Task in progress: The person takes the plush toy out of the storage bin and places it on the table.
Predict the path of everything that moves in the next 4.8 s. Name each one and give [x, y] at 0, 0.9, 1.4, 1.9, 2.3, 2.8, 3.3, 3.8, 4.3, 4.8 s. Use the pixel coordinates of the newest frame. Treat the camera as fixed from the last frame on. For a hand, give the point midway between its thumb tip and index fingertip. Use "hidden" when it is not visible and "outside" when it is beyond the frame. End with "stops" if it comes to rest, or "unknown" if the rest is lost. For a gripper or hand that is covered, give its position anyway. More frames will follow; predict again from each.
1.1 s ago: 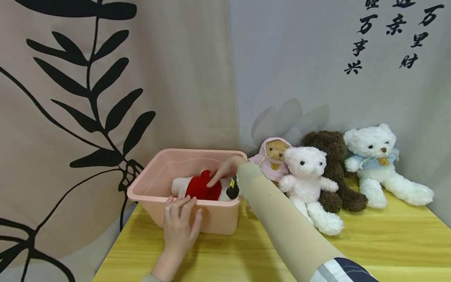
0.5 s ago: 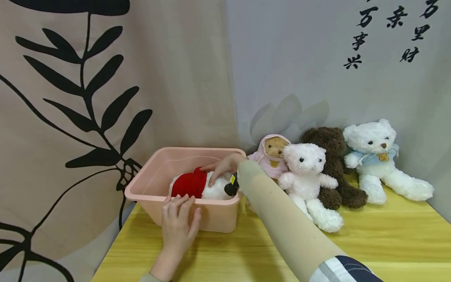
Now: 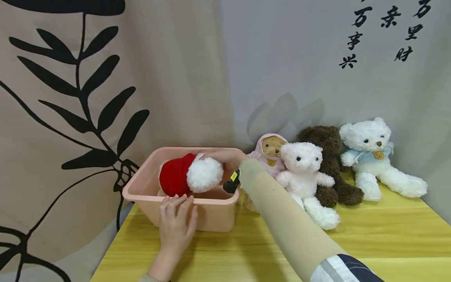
white teddy bear in red hoodie: [182, 175] [200, 182] [198, 184] [199, 180] [206, 154] [246, 111] [316, 132] [360, 185] [358, 192] [349, 193]
left hand: [191, 202] [189, 202] [189, 202] [189, 202] [189, 202] [189, 202] [190, 191] stops
right hand: [195, 161] [201, 150] [196, 174] [189, 163] [197, 126] [249, 76] [318, 98] [348, 152] [343, 162] [338, 162]

